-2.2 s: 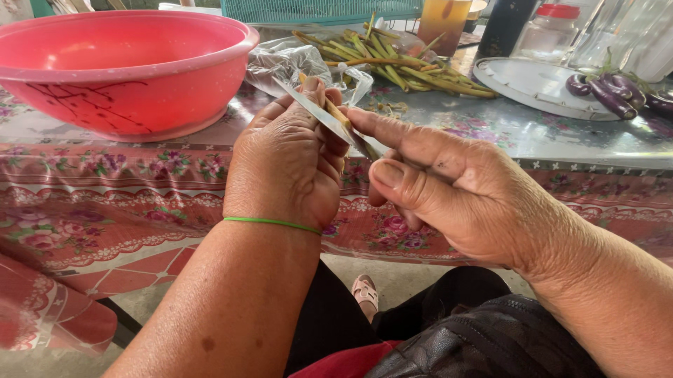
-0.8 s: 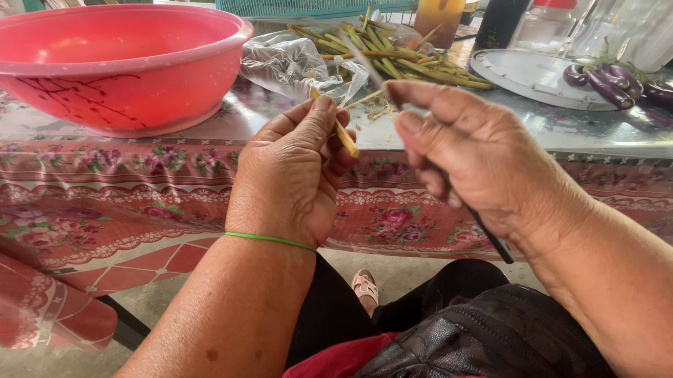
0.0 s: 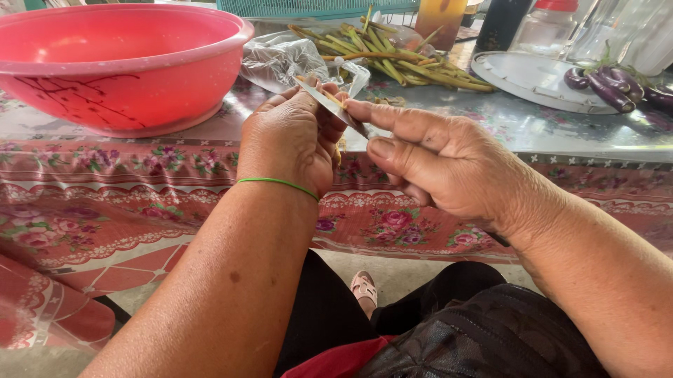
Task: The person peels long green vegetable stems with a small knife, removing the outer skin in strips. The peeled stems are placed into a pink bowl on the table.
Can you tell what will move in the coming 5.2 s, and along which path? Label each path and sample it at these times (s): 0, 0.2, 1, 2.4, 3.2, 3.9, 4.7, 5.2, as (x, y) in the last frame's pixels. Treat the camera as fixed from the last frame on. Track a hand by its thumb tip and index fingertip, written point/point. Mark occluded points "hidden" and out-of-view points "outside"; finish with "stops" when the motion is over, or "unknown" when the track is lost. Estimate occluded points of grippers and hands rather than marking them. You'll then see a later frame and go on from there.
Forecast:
black-handled serrated knife: (360, 128) (359, 127) (377, 102) (360, 125) (385, 105) (363, 125) (365, 127) (457, 144)
short yellow-green vegetable stem: (331, 98) (330, 96) (352, 104) (339, 92) (359, 107) (338, 92) (339, 93) (349, 105)
left hand: (313, 84)/(318, 82) (314, 87)/(315, 82) (343, 78)/(352, 82) (313, 65)/(316, 63) (348, 79)/(352, 70) (318, 78)/(311, 67) (318, 68)/(313, 62) (331, 78)/(328, 63)
right hand: (376, 148)/(350, 111) (374, 154)/(354, 112) (392, 127)/(376, 96) (373, 156)/(356, 106) (394, 124)/(373, 95) (381, 150)/(359, 109) (377, 153)/(358, 111) (431, 88)/(423, 62)

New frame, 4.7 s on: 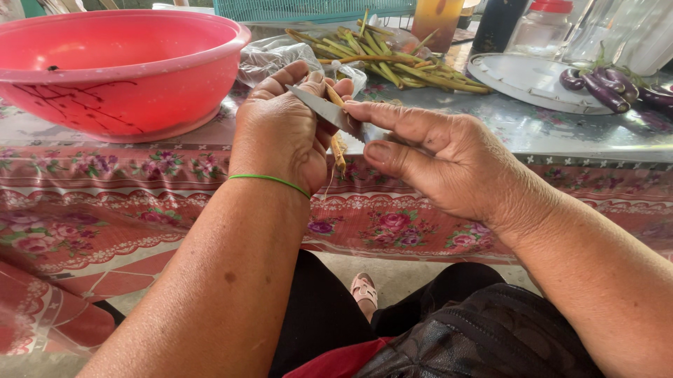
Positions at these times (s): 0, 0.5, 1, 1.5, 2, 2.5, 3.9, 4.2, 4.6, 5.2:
black-handled serrated knife: (360, 130) (452, 146) (442, 151) (436, 145) (418, 194) (418, 194) (416, 188) (408, 172) (409, 173) (418, 183)
short yellow-green vegetable stem: (334, 97) (344, 108) (342, 105) (330, 102) (319, 92) (319, 92) (322, 94) (323, 88) (328, 89) (343, 104)
left hand: (313, 71)/(308, 66) (326, 82)/(323, 66) (328, 76)/(330, 66) (313, 76)/(307, 70) (299, 76)/(291, 73) (299, 80)/(301, 80) (302, 75)/(287, 70) (290, 71)/(294, 72) (292, 71)/(296, 72) (307, 78)/(309, 75)
right hand: (372, 156)/(353, 114) (425, 90)/(417, 65) (413, 100)/(402, 68) (421, 105)/(402, 99) (373, 145)/(345, 118) (377, 143)/(345, 118) (379, 140)/(345, 121) (387, 134)/(358, 133) (387, 134)/(356, 129) (388, 141)/(363, 140)

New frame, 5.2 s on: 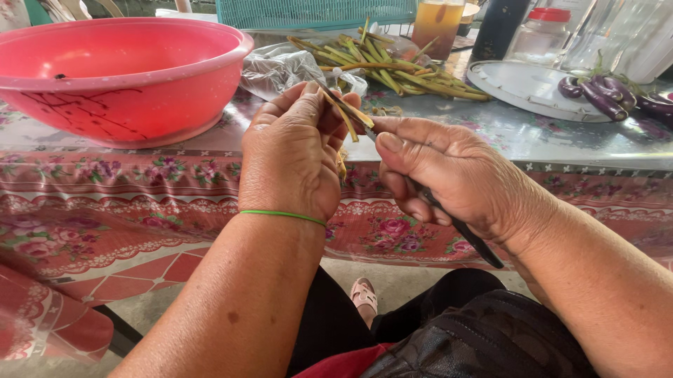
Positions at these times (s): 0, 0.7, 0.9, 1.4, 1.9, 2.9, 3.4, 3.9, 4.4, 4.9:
black-handled serrated knife: (416, 187) (420, 190) (421, 190) (421, 191) (405, 174) (420, 148) (412, 139) (419, 162) (446, 155) (492, 138)
long yellow-brown vegetable stem: (342, 163) (342, 163) (342, 163) (342, 163) (342, 163) (342, 163) (338, 138) (362, 134) (388, 121) (433, 97)
left hand: (308, 85)/(309, 82) (304, 85)/(309, 81) (303, 85)/(311, 81) (309, 85)/(315, 78) (308, 69)/(312, 71) (274, 82)/(270, 76) (358, 177)/(350, 179) (374, 170)/(377, 174) (310, 65)/(306, 83) (350, 86)/(338, 84)
right hand: (387, 146)/(362, 145) (381, 144)/(360, 143) (380, 145)/(356, 126) (384, 147)/(360, 128) (390, 137)/(391, 173) (416, 104)/(381, 109) (387, 129)/(375, 114) (380, 135)/(370, 131) (413, 125)/(401, 120) (468, 105)/(454, 98)

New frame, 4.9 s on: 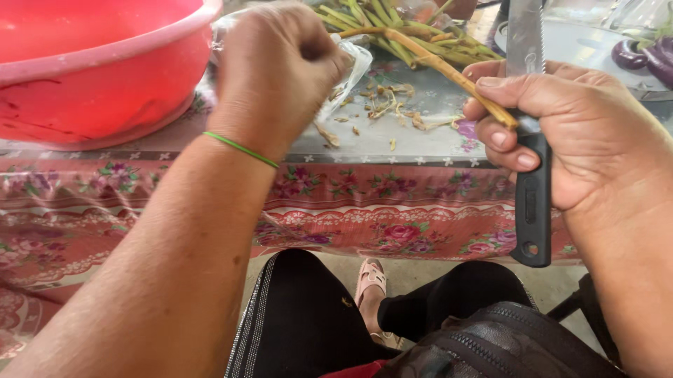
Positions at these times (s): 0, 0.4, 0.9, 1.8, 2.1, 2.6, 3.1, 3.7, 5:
black-handled serrated knife: (529, 126) (521, 118) (480, 90) (484, 108) (475, 114) (395, 103) (402, 91) (539, 199) (410, 96)
long yellow-brown vegetable stem: (452, 73) (438, 56) (409, 33) (409, 58) (378, 52) (356, 48) (360, 37) (365, 42) (358, 46)
left hand: (345, 63)/(330, 60) (293, 73)/(285, 62) (362, 3)/(347, 34) (404, 41)/(407, 63) (372, 32)/(382, 47) (344, 22)/(353, 31) (363, 23)/(366, 37) (363, 23)/(362, 37) (359, 22)/(357, 36)
right hand: (499, 83)/(479, 73) (491, 78)/(474, 71) (450, 50)/(434, 41) (495, 11)/(425, 27) (476, 32)/(422, 40) (409, 136)/(390, 71) (408, 123)/(396, 77) (438, 113)/(414, 62) (439, 128)/(413, 73)

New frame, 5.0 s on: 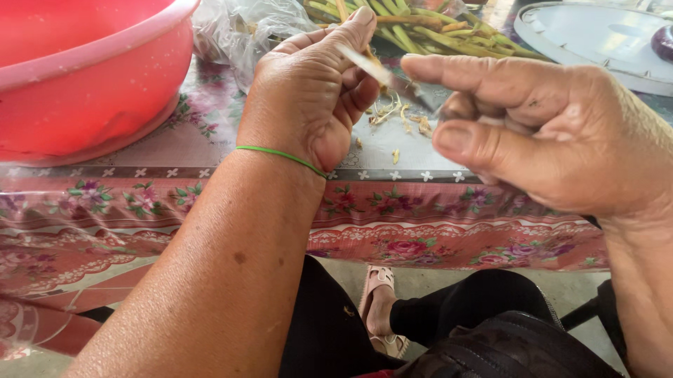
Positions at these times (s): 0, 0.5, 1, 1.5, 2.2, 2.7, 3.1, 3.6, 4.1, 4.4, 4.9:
black-handled serrated knife: (419, 97) (414, 109) (408, 103) (411, 86) (416, 90) (406, 99) (406, 95) (486, 119) (495, 118) stops
long yellow-brown vegetable stem: (360, 38) (368, 48) (369, 50) (374, 51) (354, 35) (358, 44) (358, 42) (372, 53) (400, 71) (411, 76) (418, 69)
left hand: (360, 10)/(359, 27) (362, 11)/(360, 31) (362, 9)/(362, 30) (371, 12)/(369, 29) (343, 11)/(349, 25) (344, 11)/(352, 24) (344, 8)/(353, 23) (364, 19)/(368, 27) (403, 44)/(409, 56) (418, 57)/(415, 72) (429, 58)/(413, 81)
right hand: (451, 134)/(423, 70) (438, 148)/(409, 85) (423, 139)/(398, 79) (422, 111)/(398, 69) (442, 122)/(412, 65) (430, 140)/(400, 75) (424, 130)/(399, 73) (454, 60)/(432, 44) (476, 47)/(447, 75) (473, 53)/(438, 76) (468, 58)/(436, 76)

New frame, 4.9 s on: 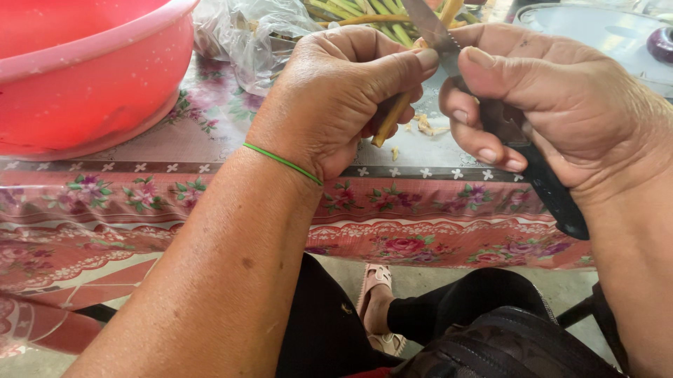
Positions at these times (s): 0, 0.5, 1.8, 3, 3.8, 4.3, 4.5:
black-handled serrated knife: (501, 118) (500, 114) (501, 106) (489, 128) (513, 120) (489, 126) (491, 123)
long yellow-brown vegetable stem: (421, 65) (424, 57) (417, 46) (394, 65) (349, 37) (388, 44) (402, 39)
left hand: (432, 53)/(416, 77) (442, 70)/(430, 85) (422, 53)/(418, 70) (400, 41)/(397, 36) (325, 18)/(321, 14) (367, 37)/(361, 26) (377, 37)/(377, 23)
right hand: (472, 54)/(439, 72) (474, 48)/(453, 81) (461, 48)/(455, 60) (436, 78)/(430, 70) (477, 31)/(470, 45) (445, 55)/(441, 48) (451, 53)/(450, 43)

